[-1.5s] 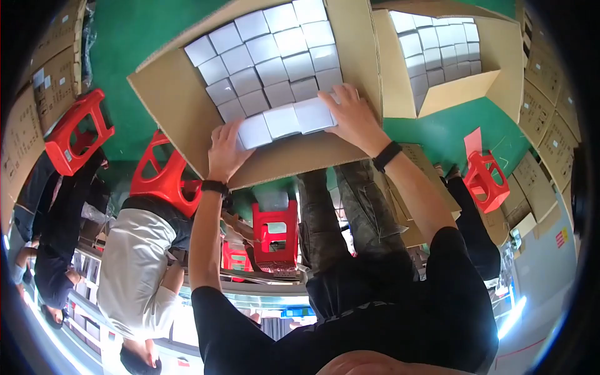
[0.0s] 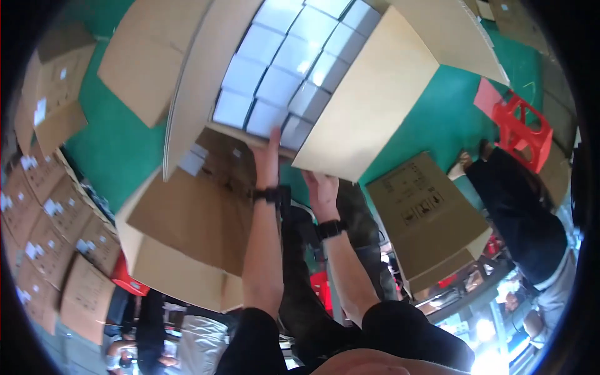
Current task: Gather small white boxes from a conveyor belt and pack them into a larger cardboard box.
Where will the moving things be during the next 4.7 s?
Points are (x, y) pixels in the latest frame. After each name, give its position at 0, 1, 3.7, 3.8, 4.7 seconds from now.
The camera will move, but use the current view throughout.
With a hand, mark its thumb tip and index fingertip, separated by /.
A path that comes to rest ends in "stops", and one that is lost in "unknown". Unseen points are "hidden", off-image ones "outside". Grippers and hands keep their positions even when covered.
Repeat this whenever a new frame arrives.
open cardboard carton: (61, 84) (61, 84) (61, 84) (61, 84) (63, 184)
left hand: (275, 129)/(259, 123) (379, 68)/(374, 63) (194, 287)/(196, 286) (255, 304)/(256, 306) (150, 267)/(163, 261)
right hand: (316, 167)/(319, 156) (371, 60)/(359, 40) (74, 115)/(80, 105) (65, 123)/(76, 110) (44, 212)/(49, 200)

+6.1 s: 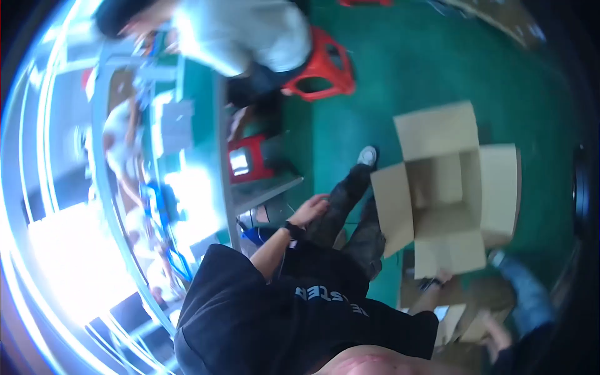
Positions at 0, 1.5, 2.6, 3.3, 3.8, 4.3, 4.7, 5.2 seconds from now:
row of small white boxes: hidden (160, 130) (169, 131) (183, 189) (204, 238) (214, 222) (364, 220) (471, 192)
left hand: (331, 206)/(336, 201) (193, 188)/(174, 188) (184, 152)/(171, 153) (204, 212)/(189, 209) (223, 260)/(205, 253) (210, 241)/(195, 224) (317, 193)/(335, 171) (458, 165)/(477, 161)
right hand: (452, 268)/(451, 269) (186, 141)/(168, 138) (181, 99)/(166, 106) (191, 160)/(173, 161) (214, 220)/(195, 214) (231, 227)/(215, 209) (373, 258)/(399, 251) (466, 218)/(484, 217)

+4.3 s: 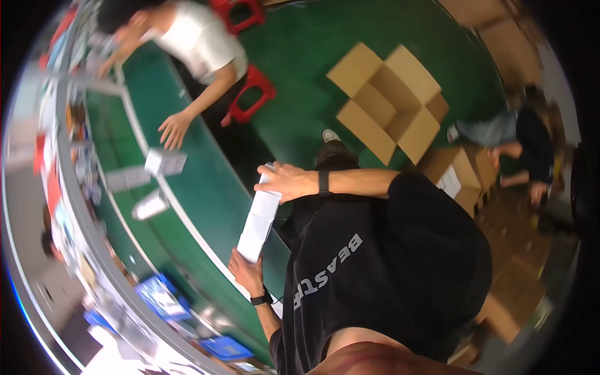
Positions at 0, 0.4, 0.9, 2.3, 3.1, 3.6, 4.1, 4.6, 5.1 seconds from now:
row of small white boxes: (260, 216) (368, 106) (399, 93) (393, 90) hidden hidden hidden hidden hidden
row of small white boxes: hidden hidden hidden hidden (158, 153) (158, 153) (169, 145) (206, 220) (243, 262)
left hand: (260, 257)/(235, 247) (330, 116)/(334, 89) (379, 86)/(388, 75) (313, 164)/(309, 160) (294, 310)/(279, 329) (293, 299)/(278, 321) (202, 215)/(187, 234) (222, 233)/(196, 247) (259, 265)/(238, 280)
right hand: (281, 201)/(259, 191) (391, 128)/(398, 106) (411, 109)/(419, 100) (384, 165)/(384, 164) (303, 139)/(298, 136) (177, 144)/(156, 155) (159, 129)/(146, 147) (197, 202)/(180, 214) (237, 246)/(218, 264)

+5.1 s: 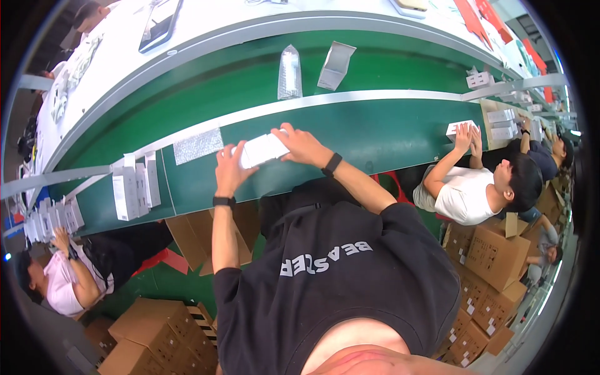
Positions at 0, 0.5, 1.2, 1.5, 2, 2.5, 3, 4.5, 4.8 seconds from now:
row of small white boxes: (261, 150) (265, 154) (266, 152) (263, 155) (274, 153) (277, 150) (277, 150) (268, 155) (268, 154)
left hand: (255, 170)/(245, 142) (258, 170)/(251, 144) (251, 148)/(246, 142) (250, 149)/(245, 143) (250, 149)/(246, 141) (248, 140)/(246, 146) (245, 142)/(245, 143) (227, 181)/(207, 158) (229, 185)/(217, 152)
right hand: (285, 158)/(274, 130) (290, 165)/(281, 136) (406, 123)/(408, 97) (377, 132)/(384, 110) (307, 164)/(302, 132) (312, 163)/(306, 130) stops

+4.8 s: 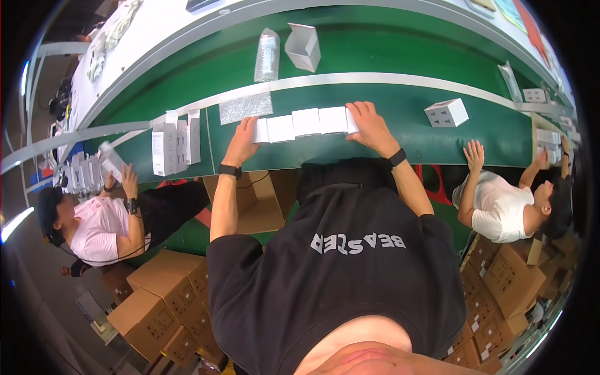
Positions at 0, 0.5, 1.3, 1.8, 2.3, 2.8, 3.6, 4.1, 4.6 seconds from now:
row of small white boxes: (306, 123) (307, 123) (359, 238) (356, 285) (359, 273) stops
left hand: (265, 147)/(257, 115) (275, 145)/(275, 113) (359, 215)/(384, 229) (375, 285)/(377, 295) (372, 275)/(373, 283) (369, 274)/(374, 282) (359, 260)/(361, 258) (325, 175)/(327, 168) (284, 139)/(282, 125)
right hand: (351, 139)/(346, 105) (348, 138)/(345, 108) (345, 266)/(362, 274) (340, 296)/(344, 305) (345, 282)/(347, 289) (345, 278)/(349, 287) (343, 260)/(346, 262) (325, 259)/(326, 256) (353, 236)/(353, 235)

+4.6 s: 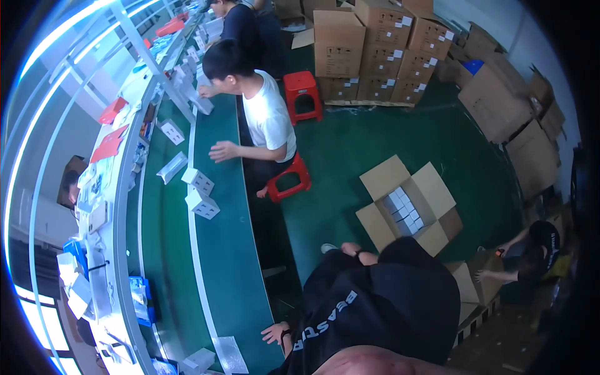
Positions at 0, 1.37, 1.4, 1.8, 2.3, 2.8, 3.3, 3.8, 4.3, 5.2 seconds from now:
small white box: (202, 204) (216, 208) (215, 214) (208, 273) (208, 272) (209, 276) (223, 297) (224, 293) (225, 293) (220, 310)
small white box: (197, 181) (203, 192) (203, 197) (216, 265) (221, 260) (211, 254) (216, 277) (214, 275) (213, 279) (210, 293)
small white box: hidden hidden hidden (188, 196) (188, 196) (188, 196) (188, 196) (211, 194) (207, 246) (198, 280)
left hand: (272, 327)/(257, 330) (246, 261)/(226, 274) (243, 254)/(220, 266) (229, 270)/(207, 284) (222, 276)/(197, 268) (221, 277)/(199, 277) (238, 276)/(209, 281) (233, 271)/(207, 277) (232, 275)/(206, 279) (214, 291)/(202, 290)
right hand: (353, 249)/(353, 249) (214, 188)/(196, 189) (215, 195)/(197, 194) (239, 262)/(207, 259) (239, 256)/(212, 248) (220, 254)/(205, 237) (230, 268)/(204, 266) (218, 191)/(199, 180) (226, 231)/(201, 230) (220, 276)/(200, 272)

